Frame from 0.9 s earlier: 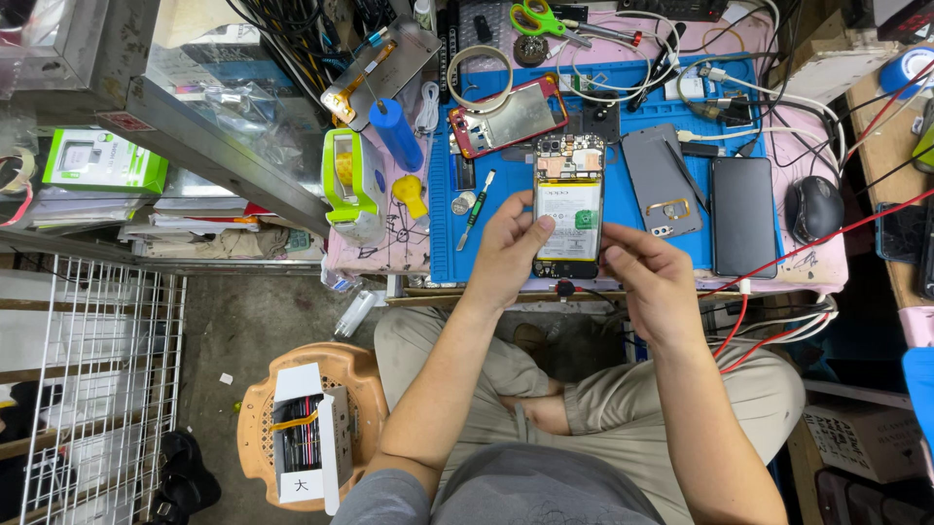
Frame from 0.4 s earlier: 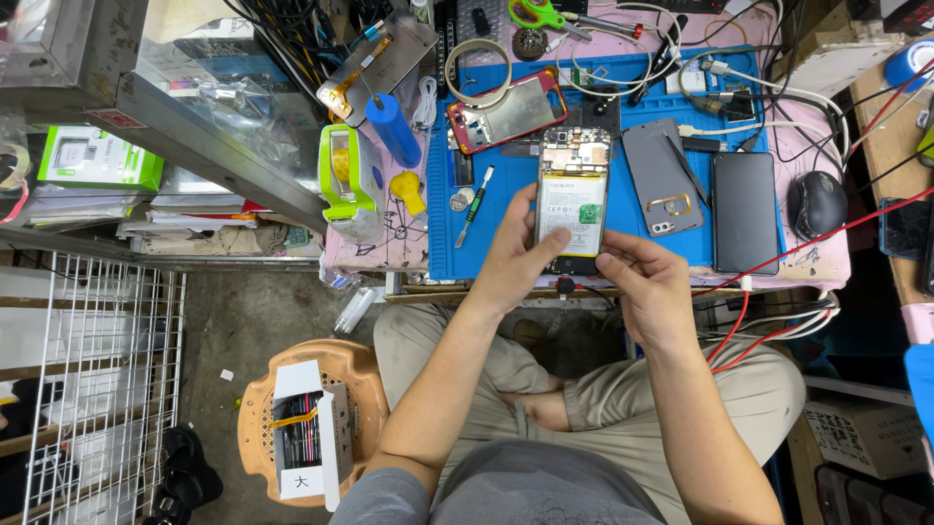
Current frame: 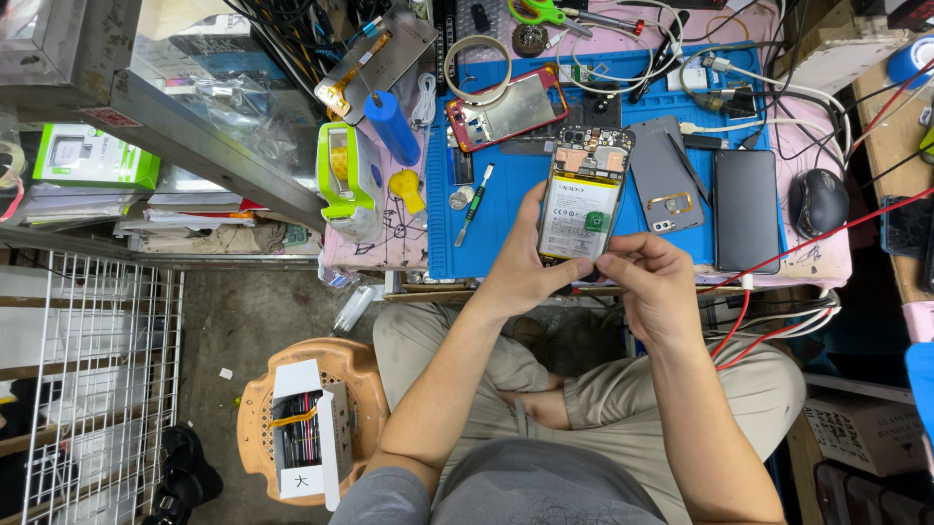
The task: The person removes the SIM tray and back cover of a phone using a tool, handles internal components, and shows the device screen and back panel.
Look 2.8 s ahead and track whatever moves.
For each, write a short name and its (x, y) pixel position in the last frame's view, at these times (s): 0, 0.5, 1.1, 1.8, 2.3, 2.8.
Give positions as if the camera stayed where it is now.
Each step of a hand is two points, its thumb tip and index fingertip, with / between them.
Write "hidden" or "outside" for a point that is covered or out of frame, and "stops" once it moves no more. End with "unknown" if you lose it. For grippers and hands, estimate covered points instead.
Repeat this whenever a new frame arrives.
opened smartphone with exposed battery: (584, 203) (594, 218) (598, 242) stops
left hand: (591, 268)/(560, 179) (597, 285)/(574, 192) (595, 306)/(574, 213) (593, 305)/(567, 218) stops
right hand: (607, 260)/(611, 244) (629, 242)/(636, 229) (638, 231)/(651, 220) (646, 232)/(644, 216) (643, 234)/(645, 222) (637, 233)/(642, 218)

